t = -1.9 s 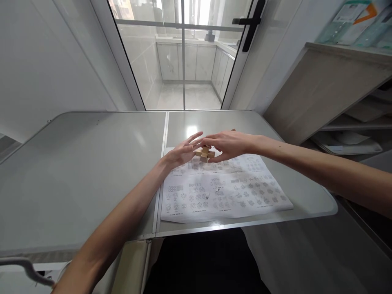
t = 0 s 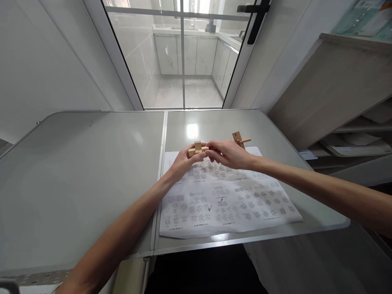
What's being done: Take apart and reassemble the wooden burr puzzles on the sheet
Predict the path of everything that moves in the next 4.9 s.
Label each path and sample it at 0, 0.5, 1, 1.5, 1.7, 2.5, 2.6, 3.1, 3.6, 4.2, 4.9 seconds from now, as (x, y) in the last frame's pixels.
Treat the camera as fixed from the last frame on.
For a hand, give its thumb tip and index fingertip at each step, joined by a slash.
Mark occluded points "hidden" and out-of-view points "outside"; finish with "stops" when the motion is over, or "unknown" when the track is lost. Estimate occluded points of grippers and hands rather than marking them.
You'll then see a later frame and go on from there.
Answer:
light wooden notched puzzle bar 1: (198, 149) (197, 148) (198, 149) (198, 150) (197, 149) (202, 151) (203, 149) (202, 153) (204, 152) (205, 154) (206, 149)
light wooden notched puzzle bar 2: (198, 148) (198, 149) (199, 151) (198, 152) (197, 151) (203, 154) (204, 152) (203, 157) (206, 157) (206, 159) (209, 154)
light wooden notched puzzle bar 3: (199, 150) (198, 149) (199, 151) (198, 152) (197, 151) (203, 154) (204, 152) (203, 157) (205, 157) stops
left hand: (205, 154)/(208, 147) (194, 142)/(209, 151) (197, 142)/(208, 158) (209, 158)/(198, 142) (209, 159)/(198, 140) (212, 169)/(202, 140) (214, 170)/(203, 141) (207, 162)/(207, 145) (210, 166)/(207, 146) (206, 161)/(210, 148) (207, 168)/(204, 139)
right hand: (205, 152)/(210, 158) (201, 145)/(207, 156) (202, 147)/(205, 157) (205, 151)/(199, 154) (212, 148)/(208, 149) (211, 153)/(206, 153) (211, 152)/(207, 153) (208, 157)/(210, 154) (211, 155)/(213, 163) (212, 157)/(219, 166) (211, 155)/(220, 169)

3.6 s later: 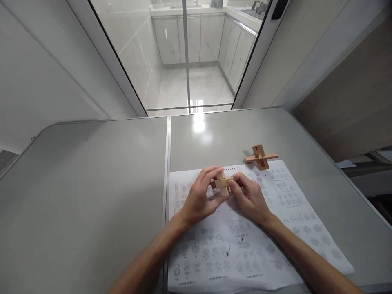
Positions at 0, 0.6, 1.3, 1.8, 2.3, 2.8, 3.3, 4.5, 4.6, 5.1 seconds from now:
light wooden notched puzzle bar 1: (222, 184) (225, 186) (226, 179) (222, 185) (221, 182) (220, 183) (220, 181) (199, 173) (199, 173) (196, 169)
light wooden notched puzzle bar 2: (223, 184) (224, 187) (227, 180) (223, 182) (224, 180) (224, 180) (225, 183) (229, 174) (229, 175) (225, 183)
left hand: (228, 196)/(226, 172) (224, 189)/(230, 176) (227, 203)/(224, 169) (222, 181)/(221, 168) (223, 183)/(220, 167) (223, 187)/(221, 167) (221, 181)/(221, 170) (204, 175)/(195, 161) (204, 176)/(196, 161) (232, 205)/(219, 163)
right hand: (229, 182)/(233, 191) (231, 184)/(241, 196) (230, 184)/(243, 202) (225, 193)/(240, 205) (225, 191)/(241, 202) (226, 191)/(243, 202) (228, 193)/(244, 202) (233, 180)/(244, 195) (233, 181)/(244, 196) (230, 187)/(241, 201)

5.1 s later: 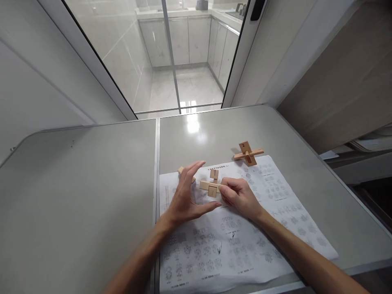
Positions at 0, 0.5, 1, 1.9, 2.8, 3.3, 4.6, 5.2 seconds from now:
light wooden notched puzzle bar 2: (213, 183) (211, 185) (210, 184) (209, 183) (207, 183) (211, 191) (197, 179) (197, 180)
light wooden notched puzzle bar 3: (211, 187) (209, 191) (208, 190) (209, 187) (208, 189) (216, 178) (209, 174) (203, 177)
left hand: (220, 204)/(206, 164) (222, 204)/(210, 176) (221, 201)/(209, 177) (219, 198)/(207, 179) (220, 196)/(206, 181) (222, 200)/(209, 180) (206, 185)/(195, 172) (207, 187)/(201, 165)
right hand: (218, 187)/(230, 200) (216, 189)/(228, 201) (216, 188)/(227, 200) (217, 190)/(214, 191) (221, 188)/(212, 184) (225, 181)/(222, 175) (214, 180)/(215, 177) (213, 185)/(206, 179)

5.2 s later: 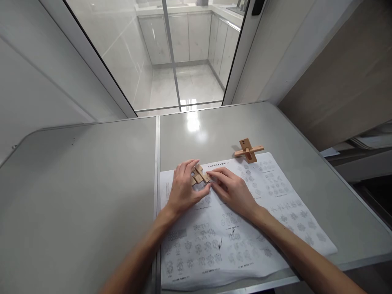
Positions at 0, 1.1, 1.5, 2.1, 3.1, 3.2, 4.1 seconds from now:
light wooden notched puzzle bar 2: (197, 176) (188, 172) (184, 172) (176, 171) stops
light wooden notched puzzle bar 3: (203, 173) hidden hidden (179, 166) stops
brown wooden plate with side notch 1: (248, 152) (248, 152) (247, 148) (211, 186) stops
brown wooden plate with central slot: (249, 151) (249, 151) (249, 149) (214, 187) (212, 189) (211, 189) (215, 171)
brown wooden plate with side notch 2: (248, 150) (248, 150) (245, 145) (210, 186) (206, 188) (205, 187) (212, 172)
left hand: (207, 183)/(201, 162) (192, 171)/(190, 163) (199, 175)/(197, 162) (222, 217)/(205, 161) (225, 219)/(213, 171) (225, 219)/(212, 170) (218, 195)/(217, 189)
right hand: (213, 182)/(205, 176) (242, 153)/(229, 161) (249, 148)/(245, 155) (221, 188)/(231, 210) (218, 187)/(232, 200) (218, 186)/(232, 201) (223, 172)/(229, 191)

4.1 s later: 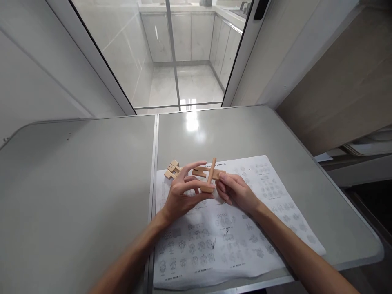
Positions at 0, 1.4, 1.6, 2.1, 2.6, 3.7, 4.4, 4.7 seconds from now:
brown wooden plate with side notch 1: (206, 188) (192, 173) stops
brown wooden plate with central slot: (211, 172) (216, 171) (212, 184) (207, 188) (207, 188) (206, 188) (204, 187) (196, 178)
brown wooden plate with side notch 2: (209, 173) (213, 169) (208, 183) (213, 184) (214, 183) (215, 182) (217, 181) (228, 168)
left hand: (214, 195)/(213, 190) (206, 187)/(197, 162) (221, 213)/(201, 164) (218, 209)/(202, 165) (218, 208)/(208, 168) (219, 205)/(206, 168) (218, 207)/(204, 167) (211, 195)/(195, 159)
right hand: (220, 173)/(225, 192) (223, 170)/(230, 190) (218, 180)/(232, 200) (221, 180)/(237, 196) (222, 178)/(239, 195) (224, 176)/(242, 192) (226, 175)/(244, 191) (237, 167)/(250, 185)

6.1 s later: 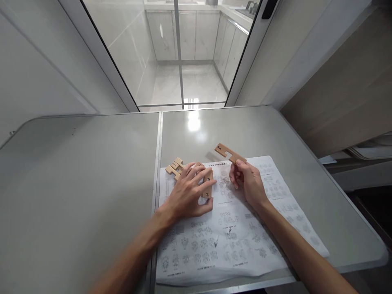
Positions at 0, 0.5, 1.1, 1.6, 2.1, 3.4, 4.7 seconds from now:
brown wooden plate with central slot: (208, 185) (201, 189) (205, 175) hidden hidden (197, 176) (197, 176)
brown wooden plate with side notch 2: (230, 154) (220, 187) (212, 192) (212, 180) hidden (206, 179) (206, 179)
left hand: (211, 196)/(218, 183) (200, 184)/(213, 173) (207, 180)/(211, 172) (212, 186)/(215, 176) (209, 185)/(214, 177) (216, 203)/(216, 209) (214, 200)/(210, 209)
right hand: (236, 161)/(232, 175) (228, 181)/(244, 193) (218, 189)/(232, 201) (216, 178)/(222, 188) (213, 175)/(222, 188) (220, 202)/(224, 207) (218, 202)/(221, 203)

